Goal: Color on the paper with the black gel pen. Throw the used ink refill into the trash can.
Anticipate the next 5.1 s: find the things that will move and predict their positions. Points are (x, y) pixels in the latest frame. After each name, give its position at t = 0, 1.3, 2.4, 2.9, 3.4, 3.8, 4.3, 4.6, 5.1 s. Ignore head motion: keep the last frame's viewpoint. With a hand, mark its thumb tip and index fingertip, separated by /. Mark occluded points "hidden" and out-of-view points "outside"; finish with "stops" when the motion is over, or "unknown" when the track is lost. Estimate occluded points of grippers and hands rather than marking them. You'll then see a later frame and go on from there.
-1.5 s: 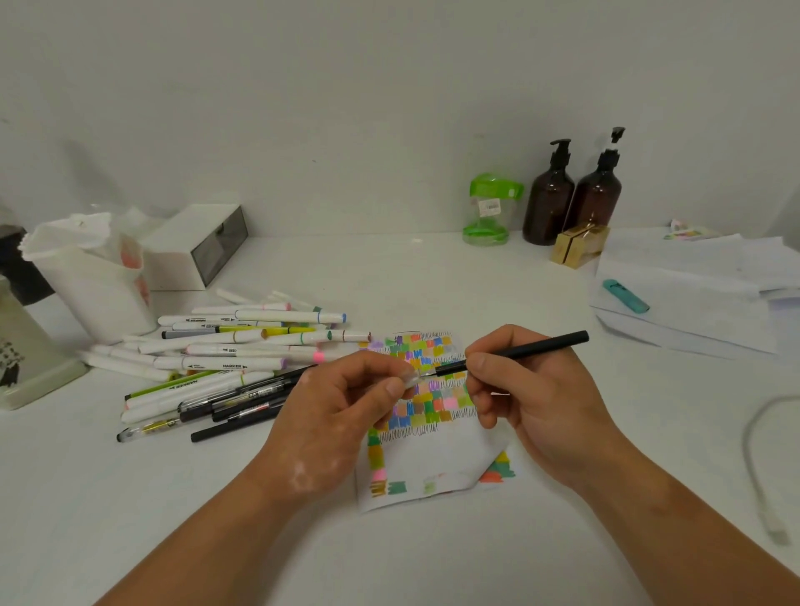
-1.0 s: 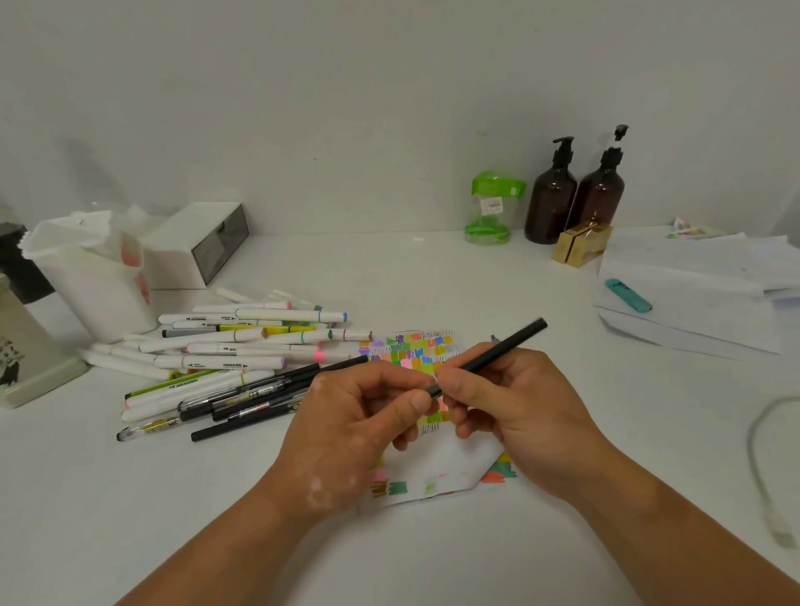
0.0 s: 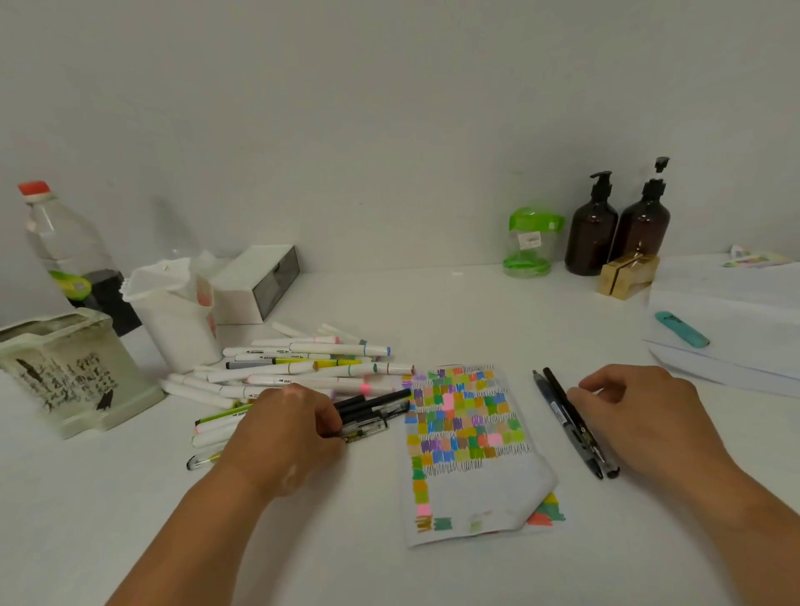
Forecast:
black gel pen: (340, 425) (494, 421) (535, 426) (539, 422) (572, 394) (559, 393) (516, 415) (510, 410) outside
left hand: (339, 442)/(341, 438) (471, 438)/(477, 450) (479, 500)/(456, 433) (478, 501)/(453, 433) (411, 423)/(415, 416) (448, 435)/(447, 401) (469, 457)/(462, 421) (473, 446)/(458, 415) outside
right hand: (572, 386)/(578, 391) (469, 425)/(473, 426) (486, 438)/(485, 446) (491, 442)/(494, 454) (513, 404)/(523, 410) (522, 396)/(520, 406) (476, 422)/(478, 424) (460, 422)/(466, 419) outside

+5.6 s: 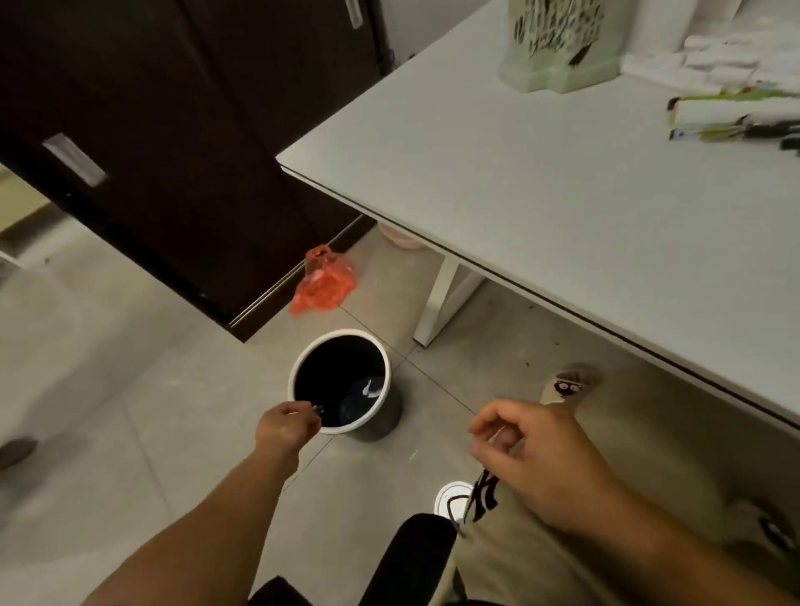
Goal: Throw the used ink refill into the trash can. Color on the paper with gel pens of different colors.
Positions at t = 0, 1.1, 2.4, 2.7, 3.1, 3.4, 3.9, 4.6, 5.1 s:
left hand: (317, 420)/(315, 411) (474, 314)/(479, 298) outside outside outside outside outside outside outside
right hand: (469, 447)/(470, 440) (575, 390)/(583, 379) outside outside outside outside outside outside outside

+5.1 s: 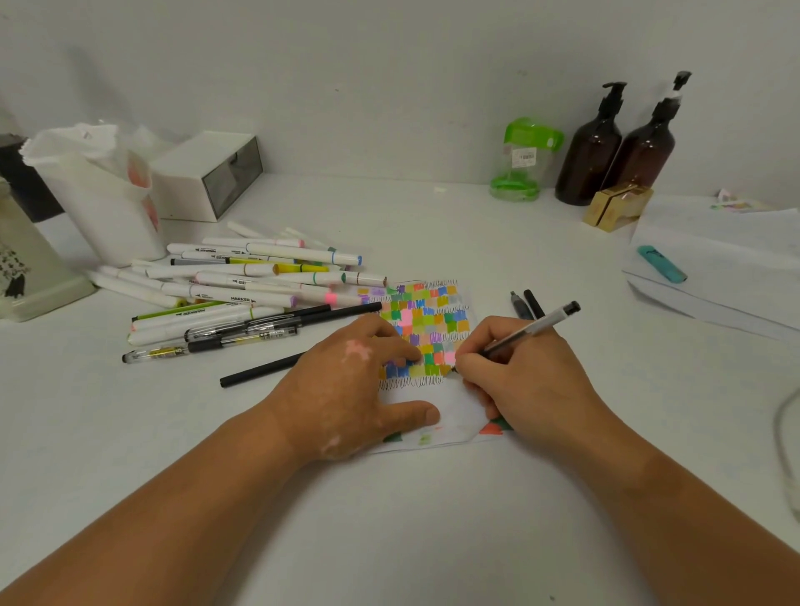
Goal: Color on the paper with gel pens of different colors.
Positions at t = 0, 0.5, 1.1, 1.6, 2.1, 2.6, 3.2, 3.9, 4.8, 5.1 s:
clear gel pen with black grip: (515, 337) (520, 333) (549, 308) (494, 334) (490, 330) (590, 324) (568, 340) hidden (572, 339) (572, 339)
black gel pen: (288, 362) (288, 362) (288, 362) (288, 362) (288, 362) (288, 362) (334, 320) (458, 338) (517, 336) (516, 336)
left hand: (442, 416)/(426, 346) (445, 418)/(427, 336) (401, 349)/(411, 311) (435, 372)/(425, 328) (437, 364)/(423, 330) (363, 340)/(367, 329) (339, 321)/(341, 320) (414, 355)/(404, 344) (433, 414)/(419, 350) (435, 414)/(419, 350)
right hand: (453, 355)/(458, 362) (459, 352)/(468, 364) (495, 313)/(493, 318) (445, 340)/(449, 341) (456, 334)/(445, 335) (573, 310)/(581, 304) (551, 292)/(549, 286) (471, 322)/(466, 306) (460, 363)/(460, 368) (463, 365)/(461, 368)

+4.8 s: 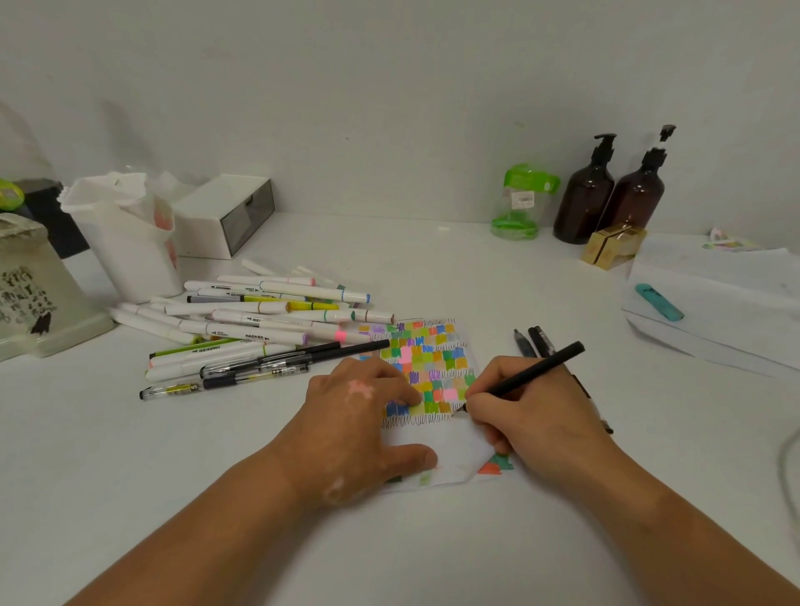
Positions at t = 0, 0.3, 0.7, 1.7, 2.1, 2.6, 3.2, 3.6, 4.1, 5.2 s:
black gel pen: (522, 377) (522, 378) (524, 375) (480, 378) (278, 378) outside hidden hidden hidden hidden
left hand: (442, 453)/(426, 388) (443, 453)/(426, 388) (444, 453)/(426, 389) (431, 397)/(436, 383) (257, 398)/(257, 395) unknown
right hand: (467, 402)/(468, 407) (470, 403)/(469, 407) (473, 399)/(477, 406) (480, 373)/(478, 359) (434, 419)/(445, 395) outside outside outside outside (462, 366)/(469, 366)

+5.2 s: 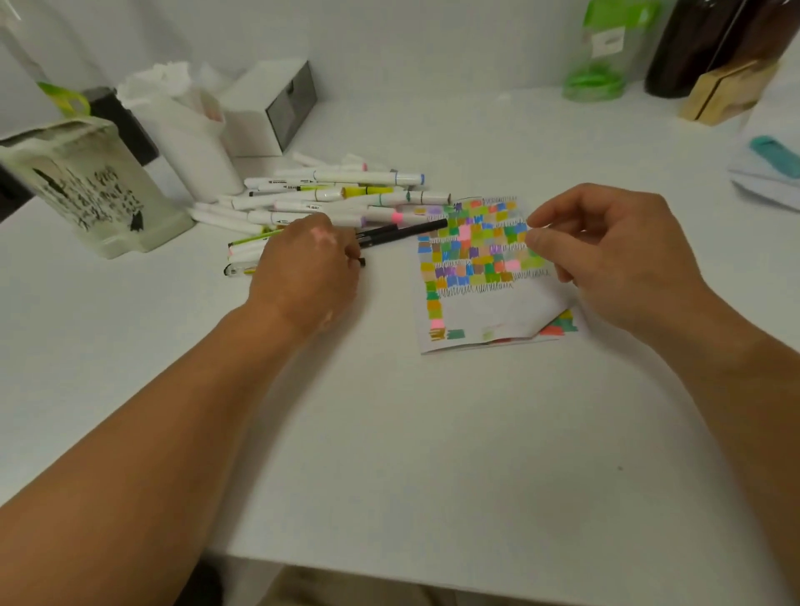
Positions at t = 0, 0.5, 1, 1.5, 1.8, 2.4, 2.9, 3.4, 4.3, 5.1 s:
clear yellowish gel pen with black grip: (294, 265) (450, 263) (499, 228) (492, 241) (502, 234) (422, 262) (487, 245) (613, 177) (586, 248) (591, 248)
clear pen cap: (244, 267) (474, 337) (546, 237) (533, 224) (546, 216) (560, 223) (584, 224) hidden hidden hidden
left hand: (351, 253)/(354, 251) (421, 166)/(442, 152) (419, 210)/(423, 198) (513, 239)/(503, 256) (519, 231)/(515, 246) (437, 207)/(458, 228) (462, 211)/(479, 218) (494, 269)/(476, 237) (506, 333)/(488, 262) (504, 335)/(486, 264)
right hand: (527, 230)/(535, 228) (516, 243)/(513, 250) (538, 239)/(543, 221) (503, 236)/(504, 213) (527, 225)/(515, 213) (535, 229)/(554, 215) (583, 208)/(583, 171) (598, 179)/(604, 193) (523, 275)/(522, 280) (532, 276)/(534, 285)

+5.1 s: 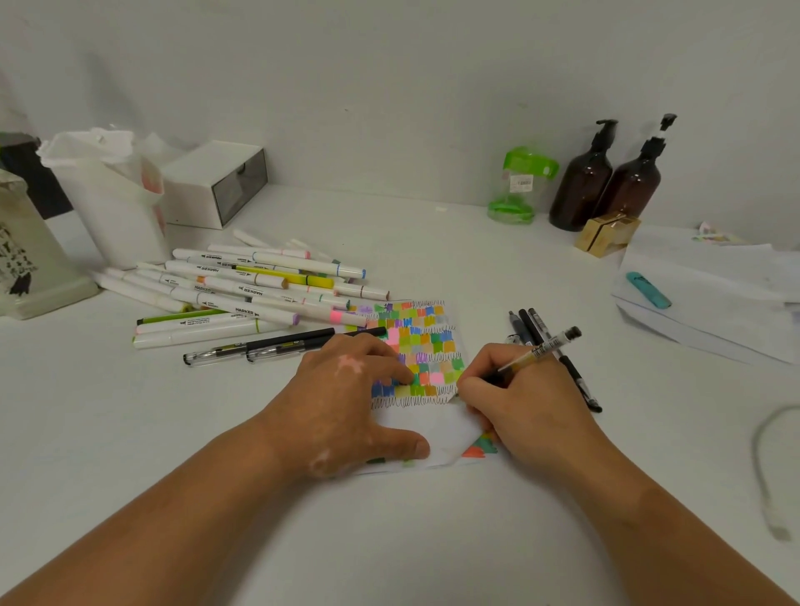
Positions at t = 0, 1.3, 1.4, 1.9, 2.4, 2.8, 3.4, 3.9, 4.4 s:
clear yellowish gel pen with black grip: (515, 365) (641, 320) (611, 324) (540, 322) (540, 324) (505, 328) (547, 286) (577, 359) (577, 331)
clear pen cap: hidden (459, 305) (419, 309) (416, 327) (413, 324) (419, 333) (500, 337) hidden hidden
left hand: (435, 447)/(420, 366) (457, 314)/(474, 302) (422, 325)/(440, 300) (404, 335)/(404, 317) (406, 331)/(402, 314) (415, 339)/(414, 324) (459, 382)/(449, 357) (385, 340)/(389, 331) (299, 334)/(306, 333)
right hand: (462, 384)/(465, 394) (559, 315)/(567, 319) (532, 320)/(539, 326) (499, 322)/(504, 330) (492, 324)/(501, 331) (491, 333)/(475, 332) (536, 286)/(518, 284) (574, 342)/(573, 357) (480, 357)/(481, 362)

